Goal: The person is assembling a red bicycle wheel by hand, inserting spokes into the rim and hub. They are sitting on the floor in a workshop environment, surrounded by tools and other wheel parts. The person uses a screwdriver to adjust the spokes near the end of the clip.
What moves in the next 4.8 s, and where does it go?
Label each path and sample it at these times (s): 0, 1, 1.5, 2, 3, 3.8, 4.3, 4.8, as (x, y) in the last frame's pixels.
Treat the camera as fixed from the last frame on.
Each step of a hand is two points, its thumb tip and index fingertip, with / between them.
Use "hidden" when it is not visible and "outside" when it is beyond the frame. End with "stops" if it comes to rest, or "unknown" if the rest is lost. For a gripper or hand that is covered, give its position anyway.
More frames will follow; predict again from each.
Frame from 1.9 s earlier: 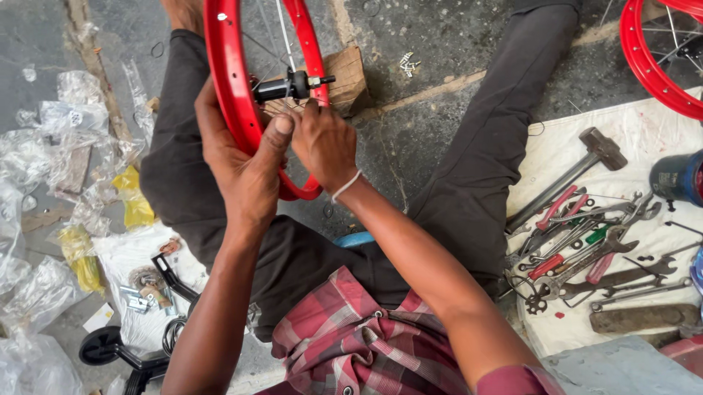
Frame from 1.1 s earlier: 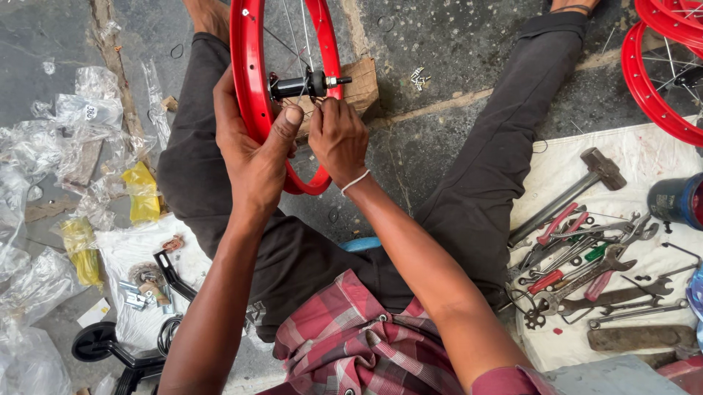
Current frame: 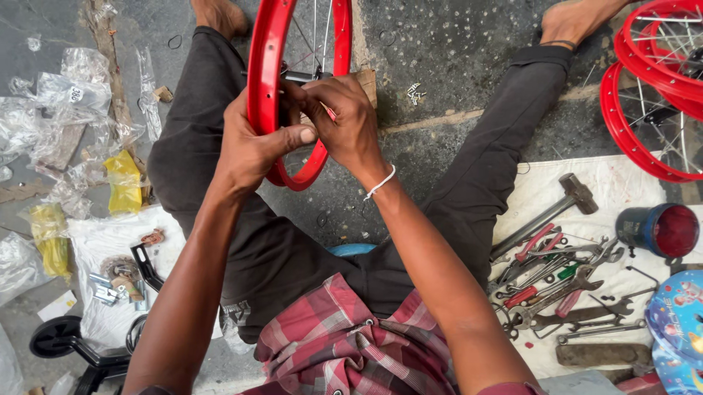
red bicycle wheel with black hub: (299, 75) (259, 114) (258, 96) (253, 117) (254, 131) stops
small silver spoke nipple: hidden hidden hidden (254, 111) (258, 119) (268, 121) (268, 122) hidden
left hand: (316, 134)/(299, 94) (293, 151)/(261, 111) (303, 156)/(267, 114) (304, 143)/(269, 107) (298, 142)/(275, 119) (305, 139)/(280, 123) stops
right hand: (301, 102)/(305, 92) (411, 120)/(416, 111) (412, 116)/(414, 111) (258, 108)/(247, 90) (260, 123)/(261, 111) (271, 122)/(273, 112) (270, 124)/(273, 113) (266, 118)/(273, 108)

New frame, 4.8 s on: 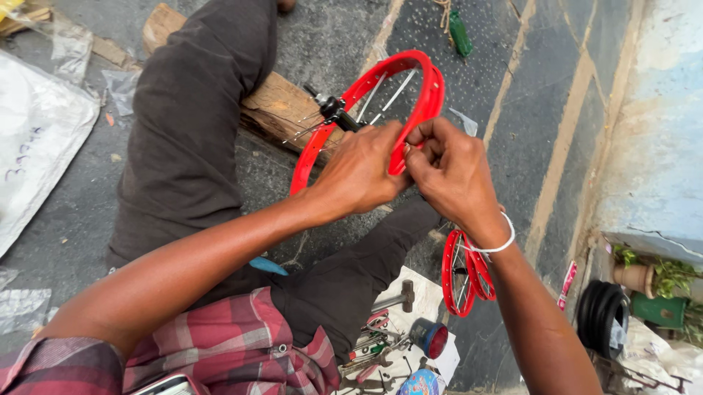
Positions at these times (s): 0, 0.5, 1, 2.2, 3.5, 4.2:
red bicycle wheel with black hub: (366, 129) (395, 131) (404, 124) (388, 118) (358, 127) (358, 129)
left hand: (404, 172)/(396, 144) (387, 206)/(386, 154) (406, 177)/(386, 155) (411, 176)/(399, 135) (385, 170)/(387, 150) (380, 171)/(384, 149)
right hand: (413, 145)/(418, 142) (427, 130)/(440, 128) (378, 168)/(379, 165) (452, 148)/(451, 140) (388, 155)/(395, 149) (388, 160)/(393, 152)

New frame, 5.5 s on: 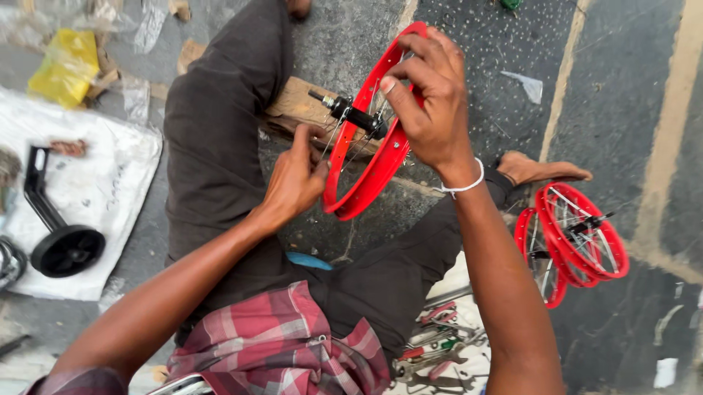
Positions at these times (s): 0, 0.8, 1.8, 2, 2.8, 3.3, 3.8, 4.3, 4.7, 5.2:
red bicycle wheel with black hub: (377, 123) (373, 114) (354, 106) (355, 104) (361, 99) (372, 93) (377, 92) (357, 93) (331, 108) (332, 116)
small silver spoke nipple: hidden hidden hidden hidden hidden hidden hidden (415, 114) (360, 119) hidden
left hand: (325, 162)/(321, 136) (374, 169)/(359, 128) (374, 157)/(355, 112) (374, 151)/(351, 109) (381, 146)/(369, 96) (382, 126)/(366, 73) (377, 163)/(361, 119) (377, 158)/(357, 120) (375, 156)/(356, 120) (367, 149)/(361, 125)
right hand: (386, 86)/(392, 79) (432, 103)/(424, 100) (348, 137)/(353, 140) (343, 146)/(344, 145) (355, 110)/(353, 110) (395, 143)/(402, 137) (403, 174)/(407, 165) (428, 114)/(421, 108) (366, 120)/(368, 82) (367, 125)/(372, 116)

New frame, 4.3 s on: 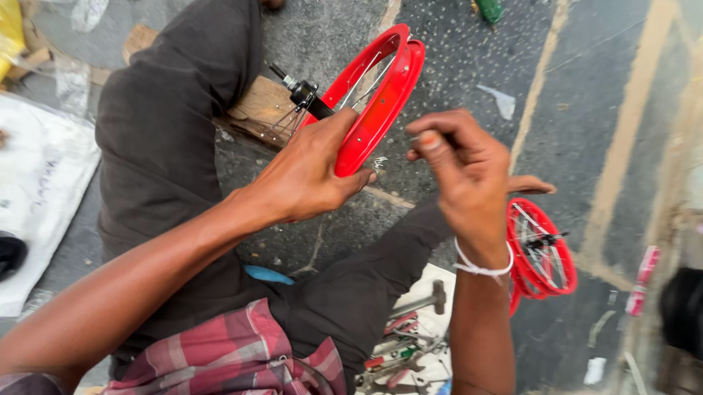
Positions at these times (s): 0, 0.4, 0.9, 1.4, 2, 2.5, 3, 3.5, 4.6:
red bicycle wheel with black hub: (354, 110) (325, 122) (324, 129) (324, 130) (327, 122) (328, 120) (343, 120) (366, 124) (353, 121)
small silver spoke nipple: (414, 138) (357, 140) hidden hidden hidden hidden hidden hidden hidden
left hand: (371, 180)/(352, 138) (368, 178)/(351, 137) (360, 169)/(355, 142) (362, 163)/(355, 142) (363, 167)/(354, 140) (362, 166)/(354, 140) (346, 203)/(332, 153) (378, 188)/(350, 163) (384, 190)/(379, 145)
right hand: (428, 140)/(420, 133) (364, 142)/(369, 102) (364, 147)/(370, 138) (361, 144)/(369, 144) (363, 142)/(371, 138) (364, 141)/(372, 138) (377, 121)/(387, 119) (401, 167)/(401, 164) (397, 157)/(407, 134)

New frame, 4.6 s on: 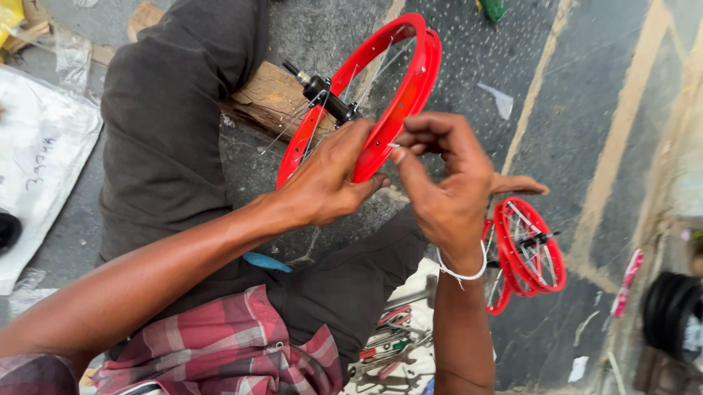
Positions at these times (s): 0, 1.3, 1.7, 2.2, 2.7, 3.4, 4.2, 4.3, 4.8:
red bicycle wheel with black hub: (358, 110) (350, 132) (393, 193) (379, 201) (384, 205) (361, 192) (375, 207) (377, 208) (374, 212)
left hand: (385, 184)/(384, 136) (328, 136)/(332, 124) (322, 185)/(320, 158) (322, 207)/(320, 177) (323, 212)/(322, 184) (313, 206)/(313, 204) (284, 219)/(295, 187) (277, 215)/(292, 186) (295, 229)/(308, 231)
right hand: (403, 150)/(415, 126) (376, 160)/(374, 144) (348, 198)/(332, 173) (343, 212)/(327, 201) (352, 225)/(345, 203) (367, 214)/(342, 235) (342, 224)/(348, 227) (338, 227)/(347, 230) (330, 225)/(332, 228)

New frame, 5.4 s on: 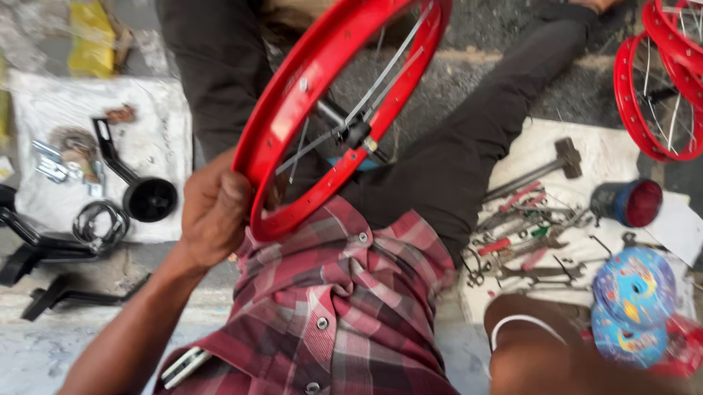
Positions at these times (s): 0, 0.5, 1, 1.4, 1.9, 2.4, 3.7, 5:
red bicycle wheel with black hub: (341, 110) (322, 110) (327, 114) (340, 123) (345, 122) (360, 115) (367, 108) (363, 108)
left hand: (228, 180)/(271, 176) (201, 201)/(251, 206) (209, 203)/(255, 207) (226, 209)/(269, 209) (211, 182)/(262, 201) (240, 190)/(234, 177) (230, 170)/(239, 150) (252, 134)/(277, 134)
right hand: (489, 174)/(503, 161) (365, 154)/(362, 145) (369, 149)/(365, 136) (393, 116)/(399, 105) (366, 156)/(369, 136) (283, 169)/(294, 165) (284, 152)/(299, 155) (308, 142)/(319, 124)

